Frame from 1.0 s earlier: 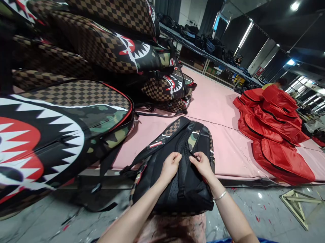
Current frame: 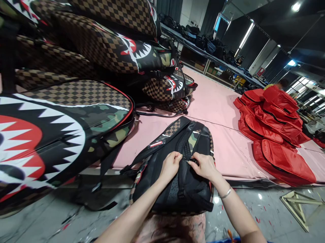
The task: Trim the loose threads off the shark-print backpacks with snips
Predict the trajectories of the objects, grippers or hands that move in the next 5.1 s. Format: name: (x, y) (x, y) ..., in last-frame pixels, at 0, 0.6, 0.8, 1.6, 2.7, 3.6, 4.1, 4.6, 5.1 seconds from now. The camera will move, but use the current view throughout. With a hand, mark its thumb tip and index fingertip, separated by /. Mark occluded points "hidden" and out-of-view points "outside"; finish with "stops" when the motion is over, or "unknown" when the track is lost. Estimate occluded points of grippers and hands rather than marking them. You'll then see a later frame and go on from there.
shark-print backpack with black padded back: (177, 167) (177, 167) (177, 167) (178, 166) (178, 167) (183, 166) (184, 166) (180, 166) (180, 166)
black thread snips with red ribbon: (190, 160) (197, 157) (196, 166) (200, 173) (205, 166) (204, 166) (203, 165) (199, 172) (196, 171)
left hand: (181, 156)/(180, 160) (168, 153)/(168, 163) (176, 170)/(174, 158) (195, 174)/(194, 170) (193, 171)/(192, 171) (161, 160)/(158, 177) (191, 166)/(191, 167) (184, 160)/(183, 166) (185, 160)/(184, 166)
right hand: (190, 163)/(192, 160) (197, 157)/(197, 160) (193, 168)/(198, 166) (201, 178)/(201, 176) (200, 166)/(201, 173) (199, 166)/(202, 172) (197, 165)/(200, 172) (199, 174)/(199, 173) (195, 175)/(196, 172)

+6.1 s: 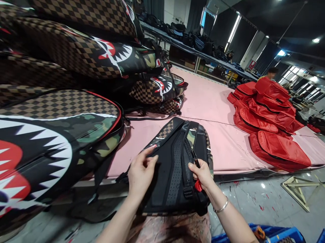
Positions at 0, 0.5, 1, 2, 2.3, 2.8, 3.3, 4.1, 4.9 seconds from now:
black thread snips with red ribbon: (196, 161) (193, 163) (193, 164) (192, 163) (190, 161) (187, 165) (188, 166) (194, 171) (188, 172)
left hand: (159, 156)/(156, 152) (177, 167)/(180, 171) (177, 166)/(181, 165) (178, 166)/(179, 170) (175, 165)/(176, 165) (174, 165)/(176, 166) (174, 164)/(175, 164) (182, 172)/(185, 172) (180, 171)/(182, 173)
right hand: (190, 164)/(196, 168) (186, 166)/(192, 169) (185, 166)/(191, 169) (186, 167)/(190, 170) (188, 164)/(191, 161) (188, 168)/(189, 168) (188, 168)/(189, 168) (195, 172)/(196, 173) (190, 174)/(192, 174)

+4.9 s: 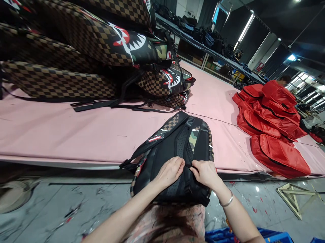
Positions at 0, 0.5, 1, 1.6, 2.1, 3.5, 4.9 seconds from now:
black thread snips with red ribbon: (190, 167) (195, 163) (192, 160) (194, 157) (195, 173) (192, 172) (206, 174)
left hand: (183, 165)/(184, 167) (120, 151)/(120, 160) (125, 167)/(126, 164) (184, 175)/(185, 174) (180, 172)/(181, 175) (185, 171)/(182, 175) (186, 162)/(188, 161)
right hand: (192, 168)/(194, 169) (192, 164)/(195, 162) (187, 162)/(192, 169) (189, 158)/(194, 165) (198, 179)/(197, 174) (193, 177)/(194, 175) (206, 179)/(205, 173)

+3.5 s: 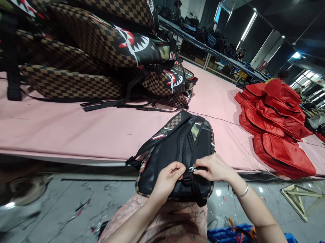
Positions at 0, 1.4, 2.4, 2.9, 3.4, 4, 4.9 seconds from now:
black thread snips with red ribbon: (194, 168) (207, 171) (203, 167) (201, 174) (198, 172) (199, 176) (206, 171)
left hand: (187, 167)/(184, 172) (188, 158)/(190, 158) (195, 161)/(191, 164) (185, 158)/(185, 159) (190, 173)/(186, 177) (190, 173)/(185, 178) (194, 177)/(187, 182)
right hand: (195, 173)/(196, 171) (208, 176)/(207, 170) (205, 169)/(202, 168) (194, 176)/(196, 174) (192, 171)/(193, 172) (196, 175)/(193, 177) (205, 175)/(204, 169)

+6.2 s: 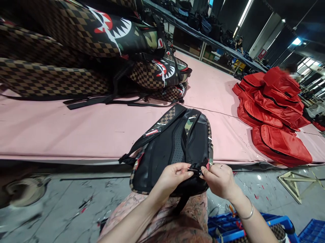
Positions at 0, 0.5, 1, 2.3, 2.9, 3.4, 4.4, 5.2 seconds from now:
black thread snips with red ribbon: (198, 171) (203, 166) (202, 167) (208, 175) (199, 172) (203, 168) (200, 170) (200, 170)
left hand: (195, 173)/(194, 169) (194, 170)/(189, 174) (189, 170)/(188, 169) (192, 172)/(194, 171) (191, 171)/(192, 169) (191, 170)/(191, 170) (188, 169)/(187, 169) (190, 172)/(189, 170)
right hand: (204, 175)/(201, 170) (197, 167)/(197, 166) (198, 167)/(198, 169) (204, 176)/(203, 178) (205, 172)/(202, 177) (207, 168)/(203, 173) (195, 169)/(198, 169) (194, 170)/(197, 169)

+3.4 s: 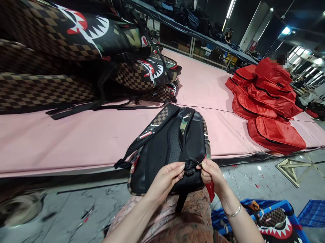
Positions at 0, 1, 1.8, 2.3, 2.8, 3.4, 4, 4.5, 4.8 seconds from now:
black thread snips with red ribbon: (199, 164) (197, 166) (196, 166) (202, 173) (202, 174) (204, 163) (192, 168) (198, 163) (202, 164)
left hand: (186, 168)/(187, 168) (184, 166)/(183, 167) (186, 169)/(186, 168) (188, 167)/(188, 167) (189, 167)/(187, 171) (188, 167)/(188, 167) (179, 165)/(184, 166) (185, 169)/(184, 159) (183, 168)/(185, 157)
right hand: (202, 163)/(200, 169) (191, 166)/(195, 166) (190, 167)/(194, 166) (201, 176)/(201, 173) (200, 178)/(199, 174) (200, 166)/(200, 159) (187, 169)/(192, 169) (192, 166)/(195, 166) (194, 163)/(193, 165)

